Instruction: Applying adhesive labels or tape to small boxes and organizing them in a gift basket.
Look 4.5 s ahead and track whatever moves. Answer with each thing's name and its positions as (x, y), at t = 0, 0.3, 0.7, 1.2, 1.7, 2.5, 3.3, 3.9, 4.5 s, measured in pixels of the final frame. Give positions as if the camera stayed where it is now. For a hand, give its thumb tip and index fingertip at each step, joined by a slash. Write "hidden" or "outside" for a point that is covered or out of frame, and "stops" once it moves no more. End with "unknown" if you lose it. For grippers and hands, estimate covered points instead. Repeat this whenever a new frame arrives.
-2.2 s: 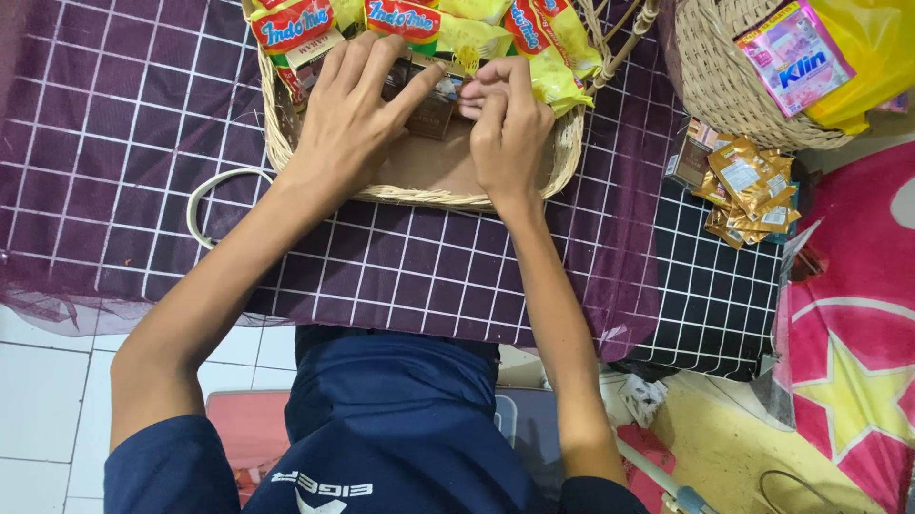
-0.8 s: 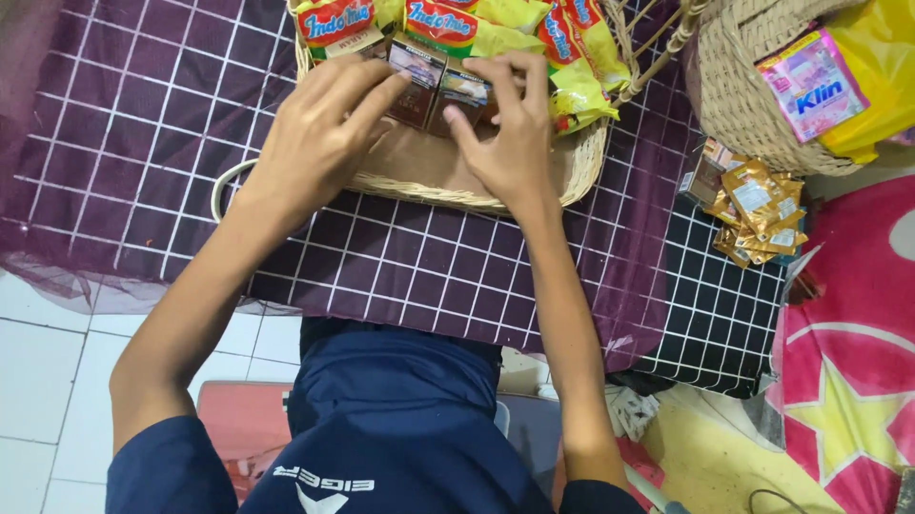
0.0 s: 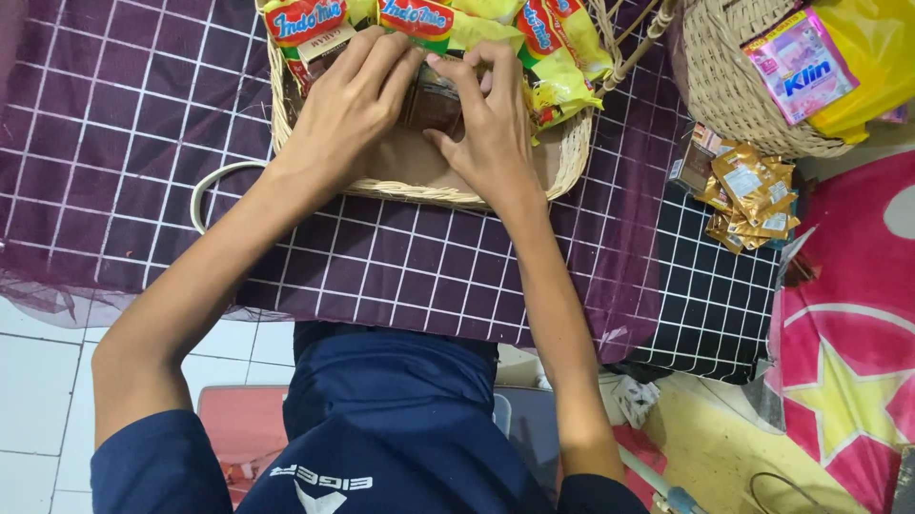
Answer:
left hand: (389, 70)/(417, 40) (375, 85)/(421, 48) (388, 90)/(409, 66) (426, 133)/(418, 99) (420, 111)/(408, 85) (419, 115)/(418, 79) (473, 286)/(430, 267) (479, 288)/(447, 273) (474, 274)/(442, 272)
right hand: (428, 131)/(440, 59) (438, 91)/(439, 56) (460, 81)/(459, 58) (472, 91)/(467, 67) (468, 98)/(482, 76) (468, 84)/(481, 71) (568, 86)/(570, 68) (682, 178)/(735, 194) (671, 177)/(712, 189)

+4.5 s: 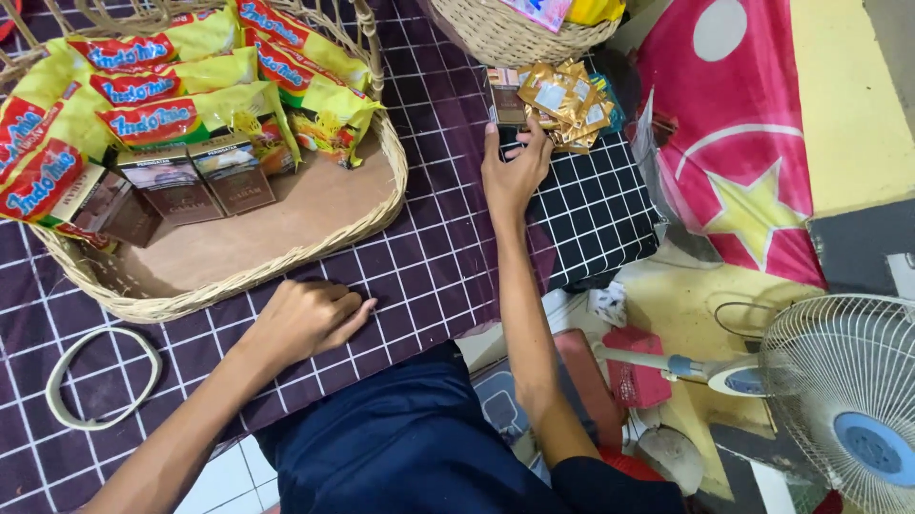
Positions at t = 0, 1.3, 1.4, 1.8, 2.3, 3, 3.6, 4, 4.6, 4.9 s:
brown cigarette pack: (509, 99) (421, 214) (384, 256) (333, 296) (335, 308) (322, 312) (332, 316) (333, 334) (322, 336) (330, 336)
left hand: (369, 308)/(342, 322) (365, 312)/(336, 267) (346, 305)/(278, 237) (320, 318)/(275, 262) (308, 326)/(289, 280) (306, 327)/(290, 285) (333, 345)/(327, 307) (329, 359)/(322, 317) (322, 360)/(315, 320) (325, 362)/(326, 325)
right hand: (492, 127)/(528, 119) (424, 268)/(463, 218) (387, 307)/(429, 253) (339, 365)/(364, 307) (329, 358)/(334, 318) (323, 363)/(328, 320) (335, 328)/(350, 299) (340, 345)/(341, 307) (332, 350)/(323, 308) (334, 349)/(338, 309)

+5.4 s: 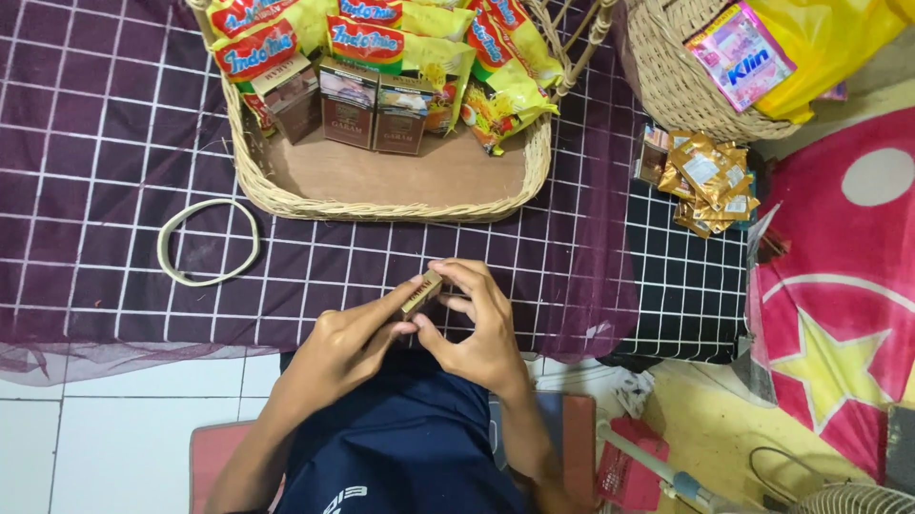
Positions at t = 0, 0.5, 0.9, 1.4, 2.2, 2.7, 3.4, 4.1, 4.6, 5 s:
brown cigarette pack: (422, 297) (417, 296) (415, 275) (413, 277) (420, 292) stops
white tape roll: (209, 241) (209, 241) (209, 241) (186, 253) (386, 250) (398, 246) (388, 243) (424, 256) (424, 229) (439, 246)
left hand: (407, 322)/(423, 280) (407, 321)/(421, 276) (354, 294)/(344, 266) (213, 274)/(213, 274) (391, 261)/(394, 220) (395, 265)/(396, 215) (384, 281)/(370, 236) (420, 310)/(438, 317) (431, 278)/(440, 271) (432, 289)/(445, 281)
right hand: (417, 316)/(433, 269) (431, 295)/(426, 278) (408, 305)/(427, 248) (422, 292)/(432, 265) (397, 301)/(410, 291) (419, 294)/(422, 289) (433, 291)/(432, 276) (449, 308)/(434, 297) (446, 301)/(476, 249) (434, 288)/(434, 294)

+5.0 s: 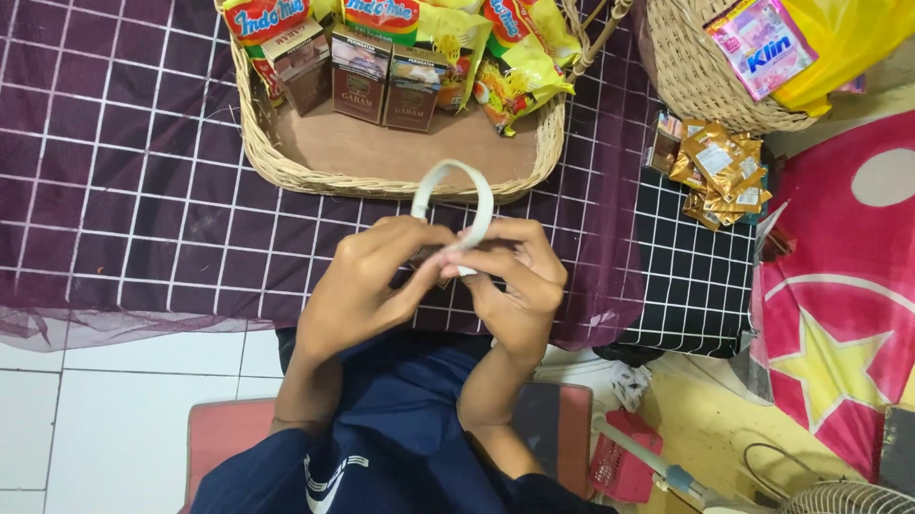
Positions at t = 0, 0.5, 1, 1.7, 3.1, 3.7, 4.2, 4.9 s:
white tape roll: (452, 207) (438, 228) (419, 233) (429, 233) (407, 217) (403, 227) (423, 247) (407, 227)
left hand: (444, 252)/(457, 243) (449, 261)/(450, 253) (449, 266)/(448, 259) (456, 267)/(459, 262) (432, 246)/(437, 252) (434, 255)/(432, 257) (453, 267)/(456, 264) (409, 227)/(412, 231)
right hand: (444, 251)/(445, 256) (453, 245)/(460, 248) (451, 261)/(456, 253) (467, 254)/(463, 266) (444, 248)/(453, 242) (434, 256)/(439, 261) (458, 264)/(459, 269) (483, 309)/(491, 304)

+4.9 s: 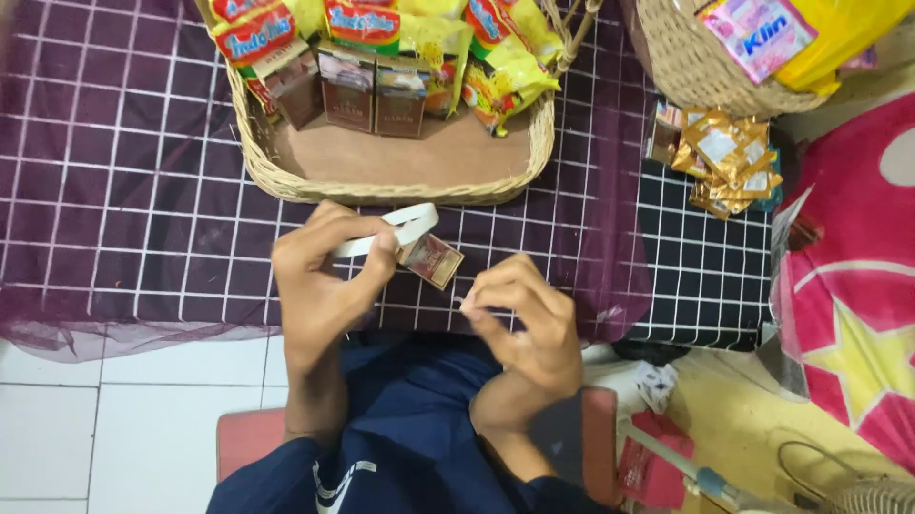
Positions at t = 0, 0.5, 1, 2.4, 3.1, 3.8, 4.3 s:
brown cigarette pack: (430, 257) (430, 257) (430, 257) (385, 227) (377, 237) (371, 240) (374, 252)
white tape roll: (386, 231) (150, 246) stops
small white piece of tape: (465, 306) (506, 272) (495, 260) (413, 252) (410, 256) hidden hidden
left hand: (391, 232)/(395, 236) (183, 250)/(175, 243) (381, 286)/(386, 226) (341, 211)/(383, 166) (340, 249)/(387, 219) (356, 265)/(396, 226) (367, 283)/(402, 236)
right hand: (465, 309)/(474, 305) (506, 281)/(519, 274) (499, 265)/(505, 247) (417, 258)/(464, 227) (417, 261)/(468, 237) (405, 254)/(458, 236) (400, 261)/(455, 238)

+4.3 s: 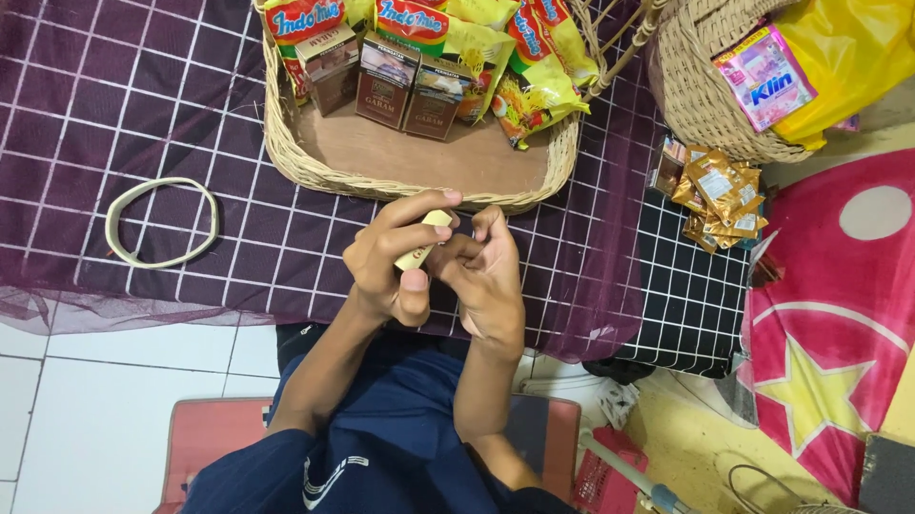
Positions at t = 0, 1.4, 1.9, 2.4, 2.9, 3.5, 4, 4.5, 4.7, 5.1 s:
brown cigarette pack: (423, 244) (415, 226) (429, 227) (424, 231) (438, 232) (448, 238) (454, 254) stops
left hand: (417, 275)/(448, 231) (377, 201)/(403, 171) (464, 228)/(452, 182) (375, 201)/(435, 180) (415, 213)/(443, 183) (434, 228)/(462, 208) (466, 260)/(462, 240) (467, 261)/(460, 246) (464, 257)/(464, 239) (457, 256)/(460, 239)
right hand: (428, 255)/(481, 237) (411, 256)/(416, 237) (423, 268)/(421, 246) (431, 259)/(409, 240) (435, 260)/(494, 200) (465, 272)/(499, 204) (455, 280)/(482, 215) (456, 277)/(481, 216) (451, 275)/(478, 213) (446, 284)/(471, 213)

